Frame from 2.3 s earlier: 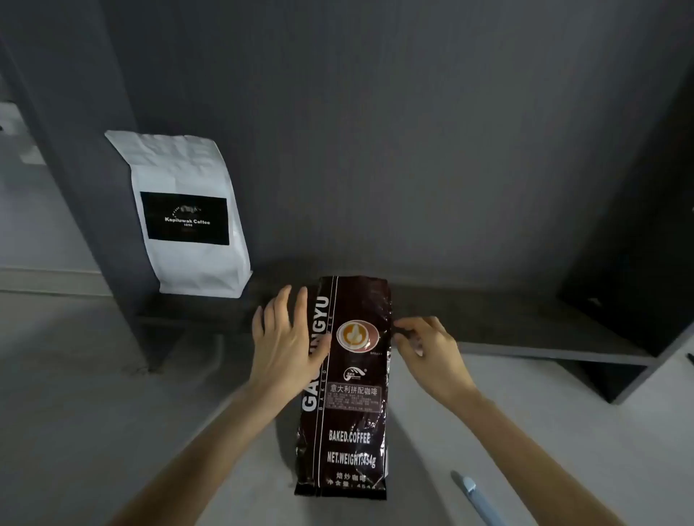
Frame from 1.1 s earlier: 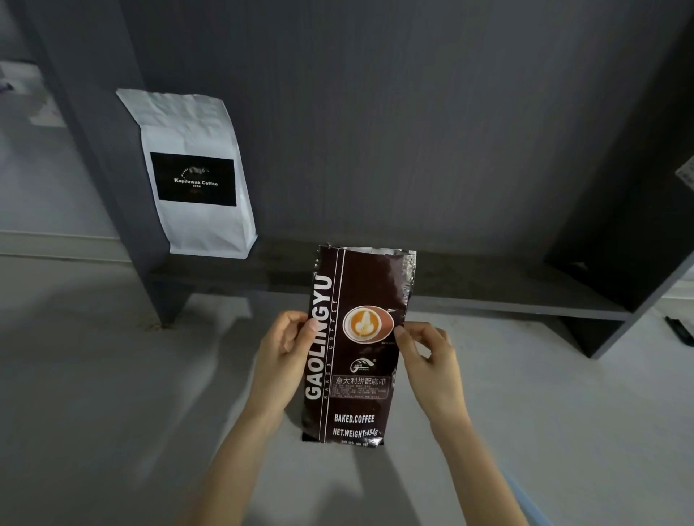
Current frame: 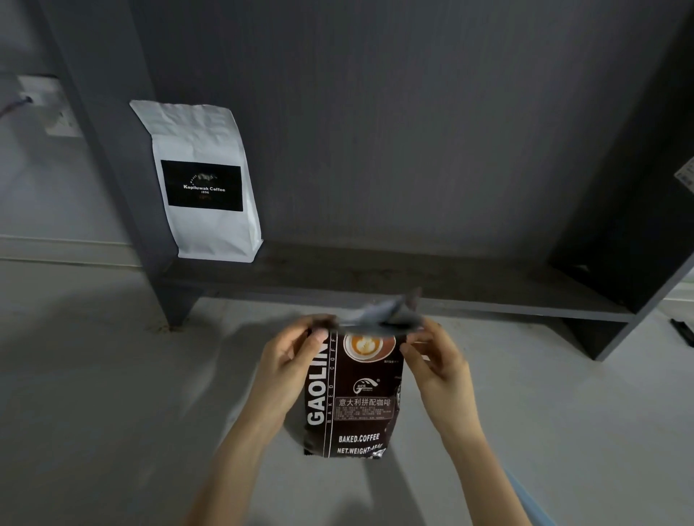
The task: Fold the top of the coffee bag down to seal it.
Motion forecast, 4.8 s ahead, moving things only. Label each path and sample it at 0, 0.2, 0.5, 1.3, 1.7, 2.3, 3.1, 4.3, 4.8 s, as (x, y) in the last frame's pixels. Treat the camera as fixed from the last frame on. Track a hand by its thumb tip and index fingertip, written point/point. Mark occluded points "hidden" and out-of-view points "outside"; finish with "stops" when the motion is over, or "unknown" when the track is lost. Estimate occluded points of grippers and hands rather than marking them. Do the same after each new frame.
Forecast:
dark brown coffee bag: (355, 395) (355, 396) (354, 395) (356, 400) (357, 407) (357, 395) (357, 385) (348, 336) (352, 337)
left hand: (325, 336)/(339, 327) (318, 344)/(342, 346) (338, 338)/(344, 336) (377, 334)/(374, 334) (383, 346)/(375, 352) (331, 351)/(336, 340) (319, 344)/(329, 357) (318, 306)/(312, 300) (342, 311)/(313, 284)
right hand: (402, 347)/(403, 322) (414, 348)/(398, 343) (394, 343)/(403, 348) (384, 353)/(391, 354) (388, 347)/(390, 360) (392, 356)/(390, 347) (394, 365)/(380, 382) (378, 302)/(383, 304) (387, 310)/(389, 306)

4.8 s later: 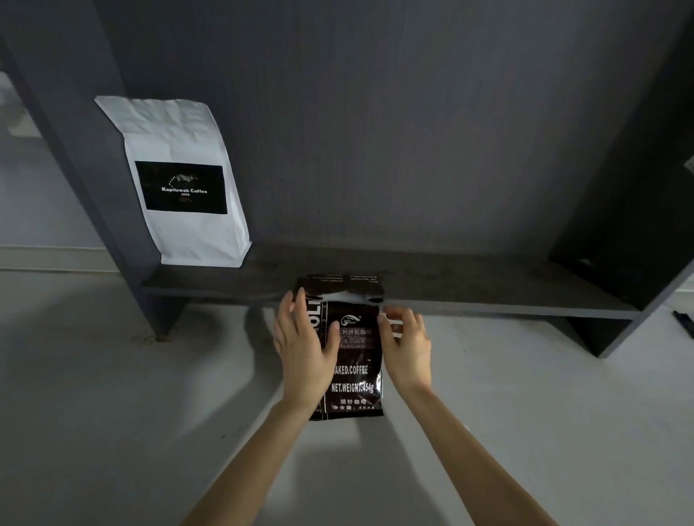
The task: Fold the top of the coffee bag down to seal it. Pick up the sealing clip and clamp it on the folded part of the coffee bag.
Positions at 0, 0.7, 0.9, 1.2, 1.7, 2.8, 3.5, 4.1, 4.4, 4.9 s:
dark brown coffee bag: (347, 347) (346, 350) (346, 350) (346, 350) (346, 350) (346, 350) (346, 350) (344, 350) (347, 362) (348, 385)
light blue sealing clip: outside outside (552, 505) (526, 501) outside (363, 467) hidden (405, 281) (414, 307) hidden
left hand: (335, 319)/(304, 290) (454, 432)/(462, 399) (452, 438)/(461, 416) (434, 415)/(436, 409) (379, 362)/(392, 374) (299, 331)/(311, 327) (275, 268)/(289, 265) (319, 289)/(313, 271) (323, 312)/(324, 302) (320, 340)/(324, 332)
right hand: (384, 316)/(386, 310) (475, 446)/(479, 423) (469, 448)/(471, 448) (458, 435)/(446, 420) (386, 400)/(380, 376) (386, 397)/(373, 402) (439, 323)/(427, 326) (453, 322)/(439, 324) (469, 322)/(459, 326) (412, 334)/(406, 335)

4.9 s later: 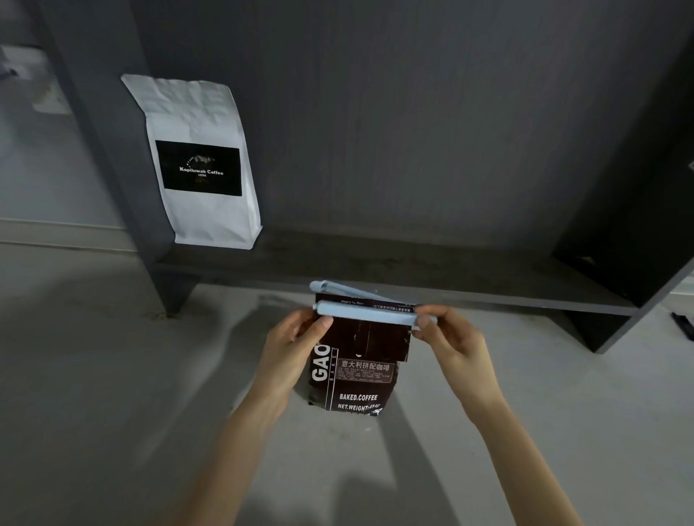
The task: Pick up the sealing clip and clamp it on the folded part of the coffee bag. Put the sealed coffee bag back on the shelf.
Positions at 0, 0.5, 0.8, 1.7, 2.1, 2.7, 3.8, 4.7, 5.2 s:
dark brown coffee bag: (357, 358) (357, 362) (358, 362) (358, 363) (357, 362) (358, 365) (356, 346) (332, 262) (303, 189)
light blue sealing clip: (369, 311) (361, 313) (360, 321) (359, 317) (357, 317) (360, 322) (354, 290) (330, 198) (302, 136)
left hand: (329, 318)/(333, 310) (332, 321)/(336, 313) (329, 323)/(334, 319) (336, 325)/(331, 302) (325, 320)/(331, 307) (335, 322)/(325, 321) (328, 367)/(327, 348) (302, 301)/(289, 267) (277, 232)/(258, 204)
right hand: (418, 315)/(413, 315) (404, 318)/(409, 310) (405, 320)/(410, 310) (405, 319)/(409, 313) (406, 319)/(410, 314) (407, 324)/(410, 319) (384, 383)/(387, 352) (367, 294)/(368, 272) (340, 225)/(340, 207)

